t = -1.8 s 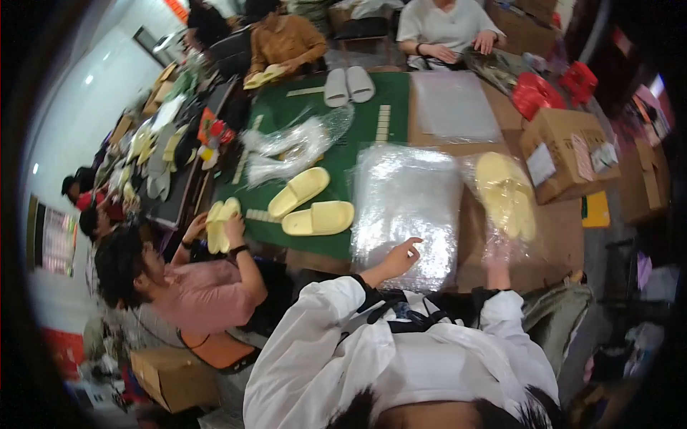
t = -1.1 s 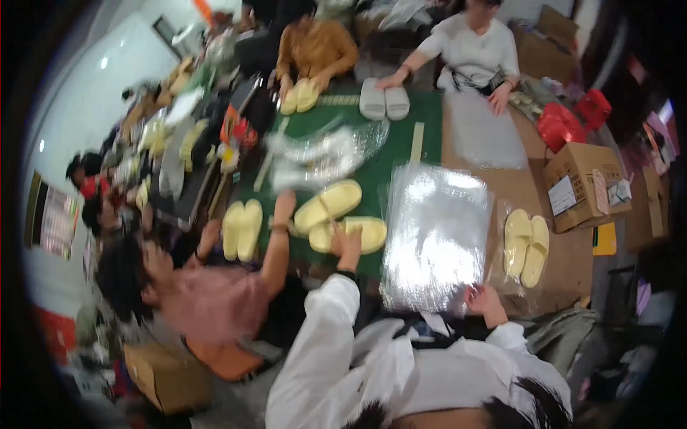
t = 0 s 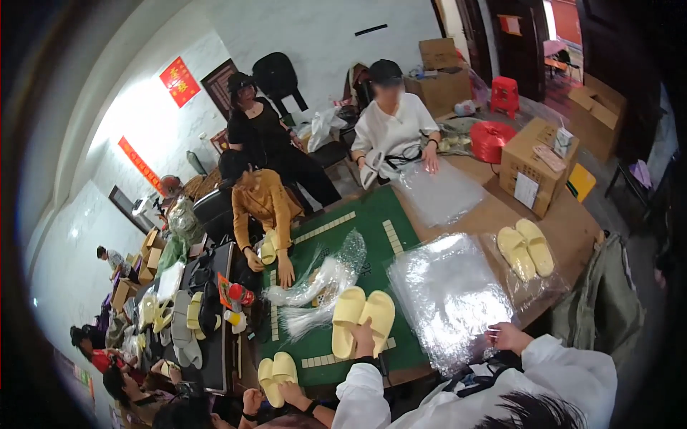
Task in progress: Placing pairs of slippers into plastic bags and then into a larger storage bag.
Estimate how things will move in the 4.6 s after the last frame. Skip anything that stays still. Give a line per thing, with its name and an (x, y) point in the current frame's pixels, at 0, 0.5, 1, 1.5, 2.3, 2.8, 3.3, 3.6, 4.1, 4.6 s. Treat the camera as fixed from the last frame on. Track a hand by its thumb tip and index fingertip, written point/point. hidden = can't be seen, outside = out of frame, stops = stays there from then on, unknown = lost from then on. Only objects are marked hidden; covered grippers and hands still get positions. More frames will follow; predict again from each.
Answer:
pair of yellow slippers: (363, 322) (445, 286) (475, 294) (469, 293) (481, 296) (496, 317) (492, 345) (500, 324) (480, 296) (463, 300)
left hand: (369, 318)/(352, 314) (447, 291)/(433, 287) (453, 321)/(453, 318) (453, 338)/(452, 326) (468, 350)/(472, 339) (446, 338)/(450, 325) (449, 317)/(450, 306) (463, 324)/(466, 311) (475, 335)/(482, 319) (443, 341)/(438, 321)
right hand: (494, 327)/(489, 329) (504, 314)/(499, 316) (483, 309)/(482, 305) (453, 316)/(447, 306) (482, 298)/(479, 292) (508, 318)/(502, 308) (501, 345)/(494, 343) (497, 327)/(497, 323) (467, 312)/(469, 305) (468, 340)/(472, 339)

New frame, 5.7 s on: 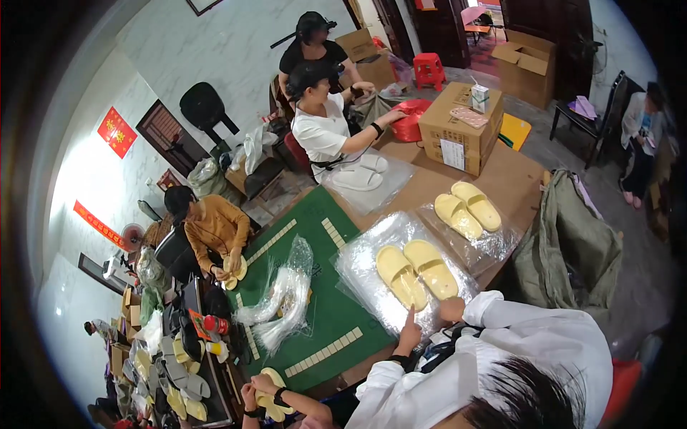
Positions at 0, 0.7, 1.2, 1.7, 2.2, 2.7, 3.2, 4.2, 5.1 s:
pair of yellow slippers: (416, 272) (418, 267) (432, 258) (433, 257) (436, 194) (472, 191) (466, 195) stops
pair of yellow slippers: (273, 394) (273, 394) (273, 394) (273, 394) (273, 394) (273, 394) (273, 394) (344, 316) (329, 304)
clear plastic bag: (406, 272) (410, 269) (426, 267) (428, 270) (444, 208) (478, 200) stops
left hand: (419, 329)/(410, 305) (417, 312)/(417, 297) (441, 291)/(443, 283) (413, 302)/(407, 293) (423, 322)/(416, 309) (424, 320)/(419, 306) (417, 322)/(413, 311) (356, 310)/(328, 311) (328, 302)/(322, 300)
right hand: (441, 314)/(445, 312) (426, 328)/(427, 336) (452, 259)/(432, 270) (438, 276)/(436, 273) (453, 214)/(454, 203) (480, 216)/(479, 213) (431, 324)/(431, 317) (453, 307)/(450, 292) (457, 304)/(456, 292)

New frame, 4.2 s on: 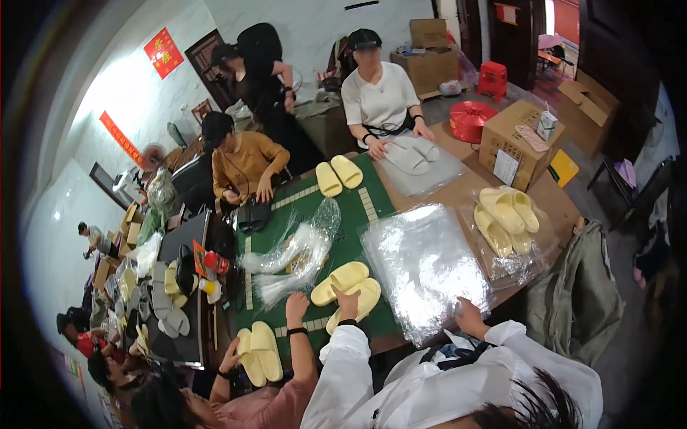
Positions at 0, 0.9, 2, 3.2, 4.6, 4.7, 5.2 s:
pair of yellow slippers: (348, 293) (338, 277) (425, 270) (421, 273) (418, 273) (420, 274) (437, 262)
left hand: (361, 290)/(332, 284) (336, 274)/(330, 271) unknown
right hand: (458, 314)/(460, 298) (462, 312)/(465, 300) (442, 279)/(445, 267) (431, 276)/(434, 265) (416, 289)/(410, 276) (415, 287)/(414, 273) (447, 266)/(442, 258)

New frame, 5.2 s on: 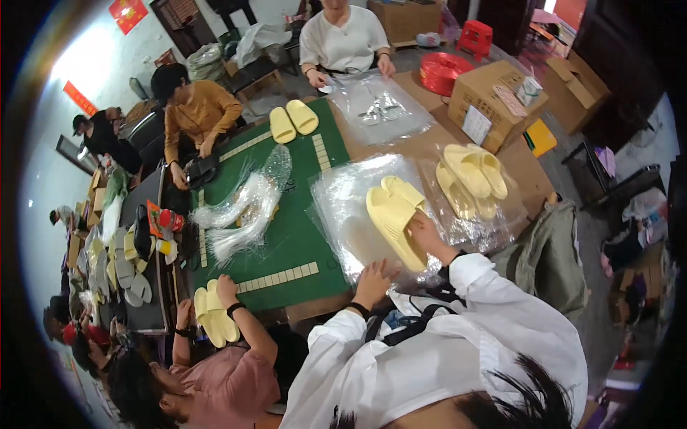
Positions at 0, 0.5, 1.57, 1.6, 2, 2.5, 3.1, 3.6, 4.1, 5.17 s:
pair of yellow slippers: (397, 220) (438, 277) (410, 241) (409, 239) (395, 228) (391, 224) (386, 209) (388, 200) (413, 207) (453, 162)
clear plastic bag: (370, 220) (374, 223) (376, 217) (375, 217) (384, 220) (385, 220) (386, 216) (391, 219) (403, 218) (442, 184)
left hand: (390, 281)/(397, 268) (384, 265)/(379, 247) (394, 283)/(404, 266) (393, 283)/(403, 267) (382, 280)/(390, 264) (373, 279)/(370, 262) (383, 282)/(386, 275) (393, 243)/(393, 237) (428, 267)/(432, 258) (442, 221)/(434, 218)
right hand: (408, 225)/(404, 216) (448, 277)/(440, 272) (405, 258)/(409, 247) (403, 255)/(408, 243) (396, 272)/(401, 268) (402, 274)/(406, 273) (396, 274)/(395, 264) (392, 268)/(382, 284) (416, 237)/(410, 235) (477, 206)/(478, 213)

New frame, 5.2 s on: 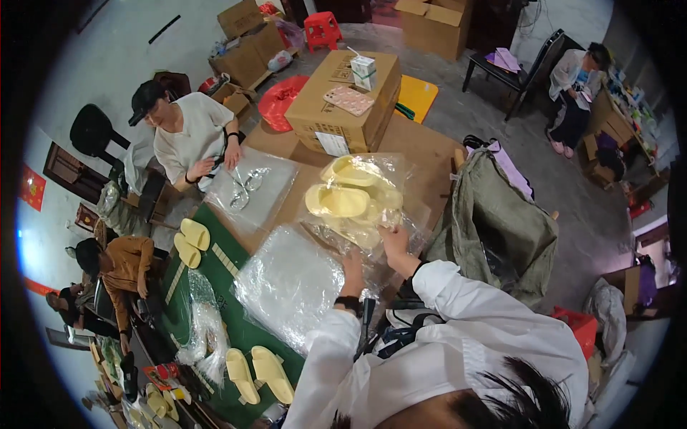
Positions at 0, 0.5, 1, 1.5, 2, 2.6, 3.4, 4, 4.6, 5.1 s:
bagged pair of yellow slippers: (356, 227) (359, 224) (370, 227) (529, 300) (567, 315) (508, 295) (495, 291) (489, 291) (476, 270) (485, 237)
pair of yellow slippers: (360, 174) (376, 198) (395, 184) (536, 238) (570, 294) (509, 276) (479, 278) (486, 275) (469, 264) (485, 230)
pair of yellow slippers: (339, 195) (350, 187) (368, 182) (540, 231) (586, 279) (524, 256) (512, 258) (516, 256) (482, 233) (486, 222)
clear plastic bag: (374, 180) (385, 204) (403, 187) (544, 236) (568, 293) (506, 283) (471, 284) (488, 282) (477, 270) (490, 241)
clear plastic bag: (350, 209) (362, 199) (382, 190) (550, 241) (592, 284) (525, 268) (507, 270) (516, 271) (489, 252) (493, 237)
large green woven sack: (499, 231) (499, 231) (499, 231) (499, 231) (478, 232) (478, 247) (491, 261) (497, 261) (485, 256) (484, 261)
left hand: (362, 253)/(356, 251) (366, 242)/(360, 231) (361, 292)/(353, 275) (379, 275)/(373, 258) (471, 301)/(479, 292) (444, 316)/(450, 311) (449, 316)/(455, 307) (450, 303)/(441, 296) (439, 290)/(434, 288) (478, 302)/(469, 289)
right hand: (381, 227)/(388, 231) (387, 231)/(393, 228) (401, 216)/(400, 212) (599, 271)/(601, 262) (591, 295)/(594, 293) (522, 314)/(523, 311) (492, 298)/(488, 297) (520, 293)/(517, 291) (516, 281)/(514, 283) (492, 254)/(491, 258)

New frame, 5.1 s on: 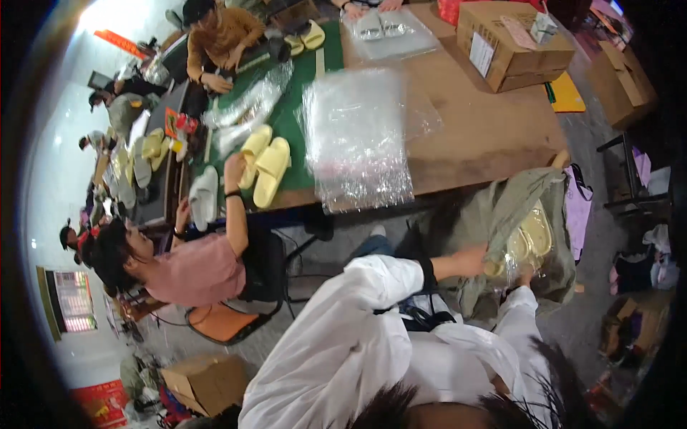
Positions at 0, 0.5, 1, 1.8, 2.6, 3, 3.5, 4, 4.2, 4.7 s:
pair of yellow slippers: (263, 164) (263, 164) (253, 155) (259, 158) (252, 143) (288, 122) (349, 118) (360, 124) (355, 122) (413, 144)
large green woven sack: (515, 241) (517, 226) stops
left hand: (484, 265)/(486, 249) (322, 182)/(324, 179) (288, 171)/(283, 162) (269, 178)/(264, 175) (264, 157)/(261, 155) (306, 133)/(300, 134) (360, 150)/(356, 141) (347, 184)/(348, 174) (343, 167)/(337, 154) (394, 149)/(404, 137)
right hand: (516, 256)/(513, 259) (550, 278)/(547, 280) (447, 153)/(455, 141) (372, 180)/(372, 168) (358, 153)/(357, 145) (339, 143)/(341, 143) (366, 154)/(367, 152) (361, 152)/(366, 140) (368, 148)/(374, 140) (434, 171)/(434, 169)

